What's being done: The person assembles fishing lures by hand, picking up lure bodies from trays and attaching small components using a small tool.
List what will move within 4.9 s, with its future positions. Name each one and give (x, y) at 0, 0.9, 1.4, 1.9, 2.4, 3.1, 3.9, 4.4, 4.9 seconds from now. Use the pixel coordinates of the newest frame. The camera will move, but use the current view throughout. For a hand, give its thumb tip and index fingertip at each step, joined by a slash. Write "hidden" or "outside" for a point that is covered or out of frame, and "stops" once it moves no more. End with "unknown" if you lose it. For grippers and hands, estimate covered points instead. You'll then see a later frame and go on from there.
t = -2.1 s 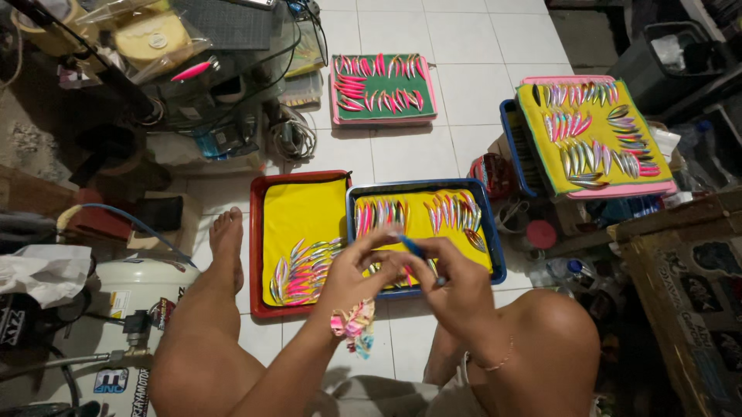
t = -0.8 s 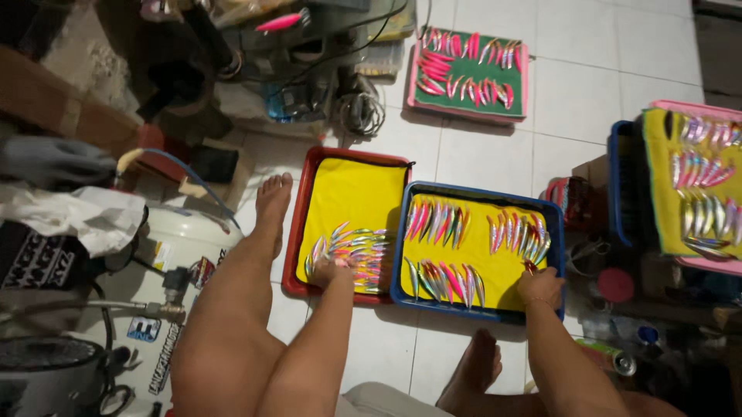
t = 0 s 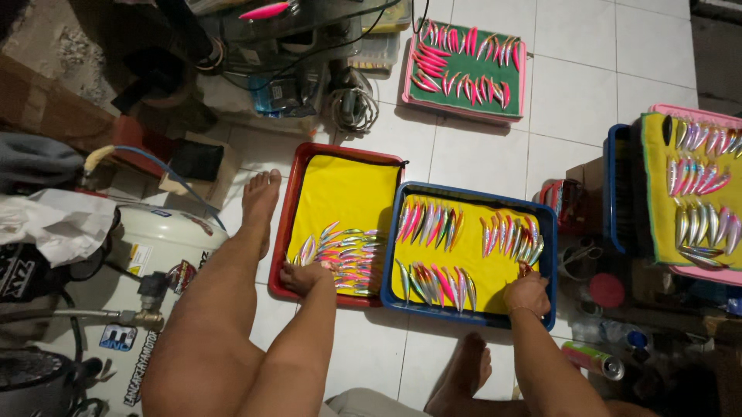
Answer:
small blue-handled craft knife: hidden (540, 309) hidden hidden hidden hidden (506, 387) (504, 352) (538, 380)
red-headed silver fishing lure: (524, 271) (458, 258) (466, 317) (481, 339) (485, 345) (485, 354) (438, 294) (437, 293) (441, 306)
left hand: (275, 168)/(268, 174) (502, 282)/(505, 266) (474, 344)/(475, 315) (493, 367)/(500, 335) (499, 375)/(500, 337) (503, 378)/(499, 358) (460, 323)/(467, 295) (455, 322)/(465, 293) (462, 341)/(466, 303)
right hand: (520, 280)/(531, 278) (472, 296)/(488, 265) (541, 339)/(532, 324) (531, 364)/(520, 344) (532, 356)/(517, 341) (509, 350)/(511, 357) (478, 353)/(474, 347) (480, 352)/(476, 331) (470, 358)/(470, 360)

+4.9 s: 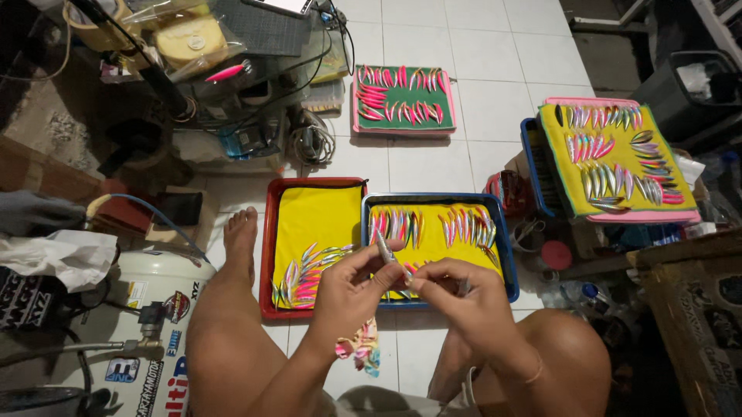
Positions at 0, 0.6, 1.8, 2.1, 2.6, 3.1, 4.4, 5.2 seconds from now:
small blue-handled craft knife: (463, 285) (460, 284) (469, 268) (453, 285) (526, 250) (431, 346) (431, 325) (440, 318)
red-headed silver fishing lure: (386, 251) (382, 251) (383, 268) (398, 272) (406, 282) (383, 263) (384, 271) (392, 270)
strip of masking tape: (409, 276) (407, 275) (416, 266) (415, 269) (473, 230) (373, 309) hidden hidden
left hand: (402, 267)/(404, 245) (391, 263)/(396, 238) (399, 285)/(404, 265) (399, 268)/(408, 275) (413, 294)/(430, 278) (393, 262)/(400, 258) (363, 255)/(375, 253) (370, 260)/(370, 255)
right hand: (413, 283)/(414, 285) (412, 285)/(407, 275) (420, 265)/(424, 272) (417, 271)/(418, 272) (480, 232)/(476, 235) (394, 322)/(377, 321) (404, 292)/(400, 267) (409, 287)/(403, 265)

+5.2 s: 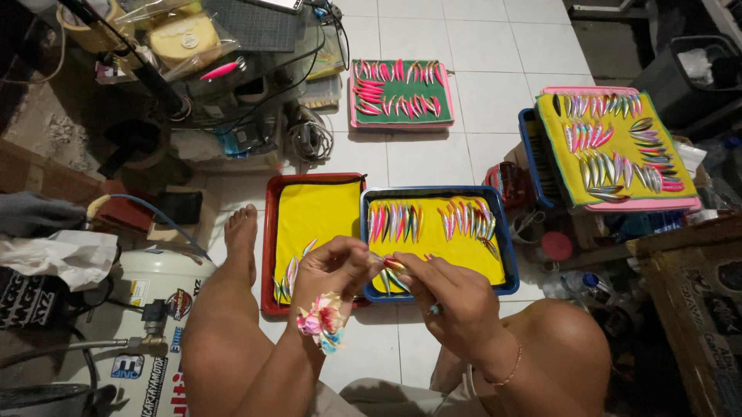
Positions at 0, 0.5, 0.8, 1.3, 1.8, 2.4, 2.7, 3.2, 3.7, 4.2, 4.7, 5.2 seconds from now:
small blue-handled craft knife: (434, 309) (434, 302) (435, 298) (433, 306) (426, 301) (436, 289) (413, 266) (445, 232) (471, 204) (494, 180) (484, 244) (472, 247)
red-headed silver fishing lure: (386, 263) (386, 253) (393, 261) (392, 266) (391, 262) (394, 255) (360, 240) (296, 226) (277, 210) (305, 249) (279, 271) hidden
red-headed silver fishing lure: (488, 247) (488, 247) (488, 247) (488, 247) (488, 247) (488, 247) (488, 247) (488, 247) (478, 238) (425, 147) (409, 176) (408, 192)
left hand: (365, 253)/(365, 249) (376, 253)/(379, 244) (390, 264)/(383, 249) (361, 246)/(365, 250) (382, 257)/(386, 251) (396, 265)/(390, 249) (340, 232)/(357, 230) (295, 219)/(310, 234) (282, 214)/(289, 205) (310, 249)/(299, 243) (276, 276)/(276, 267) (285, 264)/(297, 264)
right hand: (403, 279)/(396, 257) (409, 271)/(401, 245) (399, 282)/(401, 255) (407, 281)/(402, 264) (406, 274)/(405, 259) (402, 275)/(400, 259) (400, 273)/(397, 252) (485, 189)/(486, 192) (484, 252)/(491, 252) (471, 165)/(470, 159) (458, 230)/(456, 214) (447, 236)/(447, 229)

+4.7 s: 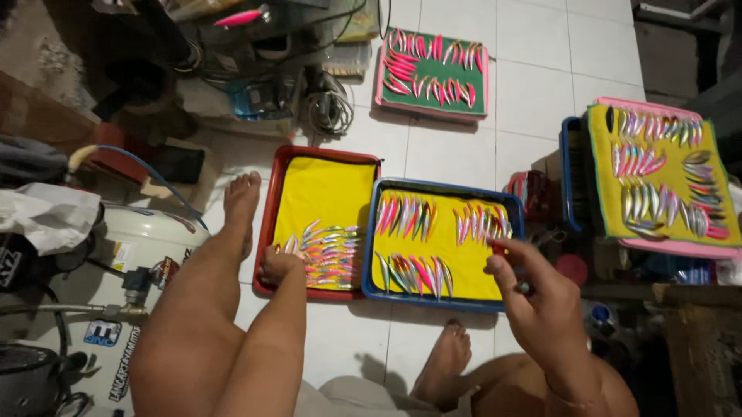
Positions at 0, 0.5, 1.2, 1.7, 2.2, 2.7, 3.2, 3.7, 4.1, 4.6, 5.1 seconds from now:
small blue-handled craft knife: (523, 286) (507, 285) (519, 281) hidden hidden hidden hidden hidden hidden hidden hidden
red-headed silver fishing lure: (496, 244) (491, 267) outside outside outside outside (501, 407) (507, 402) (510, 392) (513, 387) outside
left hand: (275, 254)/(276, 244) (286, 244)/(298, 245) (459, 288)/(473, 280) (434, 288)/(467, 307) (433, 290)/(458, 315) (445, 295)/(456, 318) (453, 307)/(460, 317) (454, 309)/(465, 313) (458, 311)/(459, 308) (455, 308)/(456, 306) (440, 288)/(455, 318)
right hand: (494, 263)/(494, 243) (480, 267)/(479, 256) (479, 257)/(474, 256) (500, 287)/(489, 262) (471, 295)/(462, 289) (470, 306)/(463, 300) (472, 307)/(464, 297) (477, 302)/(465, 291) (477, 302)/(470, 290) (474, 303)/(464, 290) (479, 299)/(472, 287)

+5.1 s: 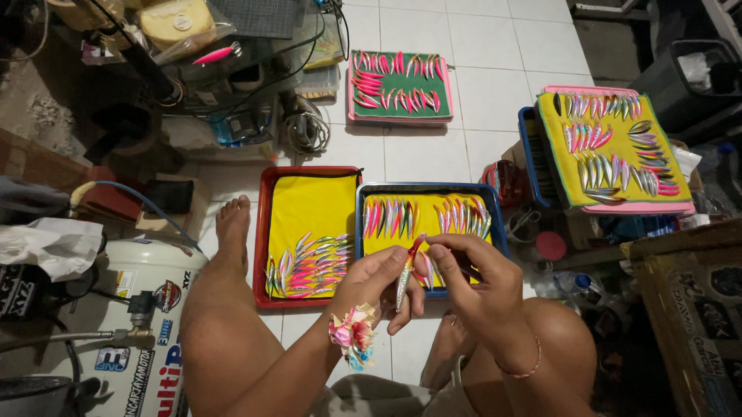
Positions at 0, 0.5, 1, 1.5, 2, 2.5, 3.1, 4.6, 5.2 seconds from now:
red-headed silver fishing lure: (406, 275) (411, 279) (414, 261) (414, 264) (416, 265) (411, 260) (377, 250) stops
left hand: (404, 250)/(423, 276) (413, 258)/(425, 275) (420, 269)/(423, 273) (425, 274)/(420, 271) (428, 279)/(425, 259) (422, 265)/(411, 255) (407, 252)/(394, 239) (395, 254)/(399, 231) (401, 257)/(399, 245)
right hand: (436, 251)/(430, 244) (429, 258)/(426, 252) (429, 257)/(426, 249) (429, 258)/(426, 250) (432, 258)/(429, 262) (427, 255)/(427, 258) (422, 255)/(418, 246) (406, 270)/(403, 265) (415, 255)/(412, 249)

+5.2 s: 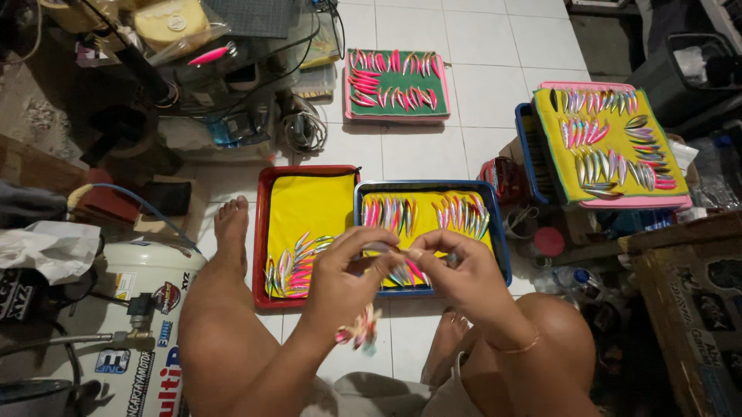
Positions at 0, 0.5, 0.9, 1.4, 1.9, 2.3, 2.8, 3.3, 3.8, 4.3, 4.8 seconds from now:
small blue-handled craft knife: (452, 259) (475, 242) (464, 257) (484, 242) (451, 293) (417, 347) (456, 267) (469, 257) (469, 255) (471, 253) (419, 320)
red-headed silver fishing lure: (380, 248) (384, 257) (396, 258) (403, 263) (396, 240) (382, 239) (389, 257) (408, 255) (406, 258) (406, 254) (378, 241)
strip of masking tape: (410, 254) (423, 242) (414, 246) (426, 244) (400, 269) (359, 306) hidden hidden hidden hidden hidden
left hand: (399, 255)/(397, 243) (402, 260)/(408, 248) (396, 257)/(408, 264) (410, 263)/(422, 259) (401, 249)/(410, 234) (399, 250)/(394, 230) (404, 258)/(398, 248) (407, 274)/(414, 261) (415, 268)/(407, 260) (408, 260)/(414, 255) (381, 234)/(391, 236)
right hand: (413, 253)/(410, 247) (434, 238)/(430, 244) (422, 247)/(420, 241) (440, 236)/(435, 234) (420, 281)/(416, 281) (374, 347)/(358, 313) (416, 250)/(412, 245) (421, 250)/(426, 253) (419, 252)/(423, 253) (426, 255)/(428, 257) (384, 294)/(378, 284)

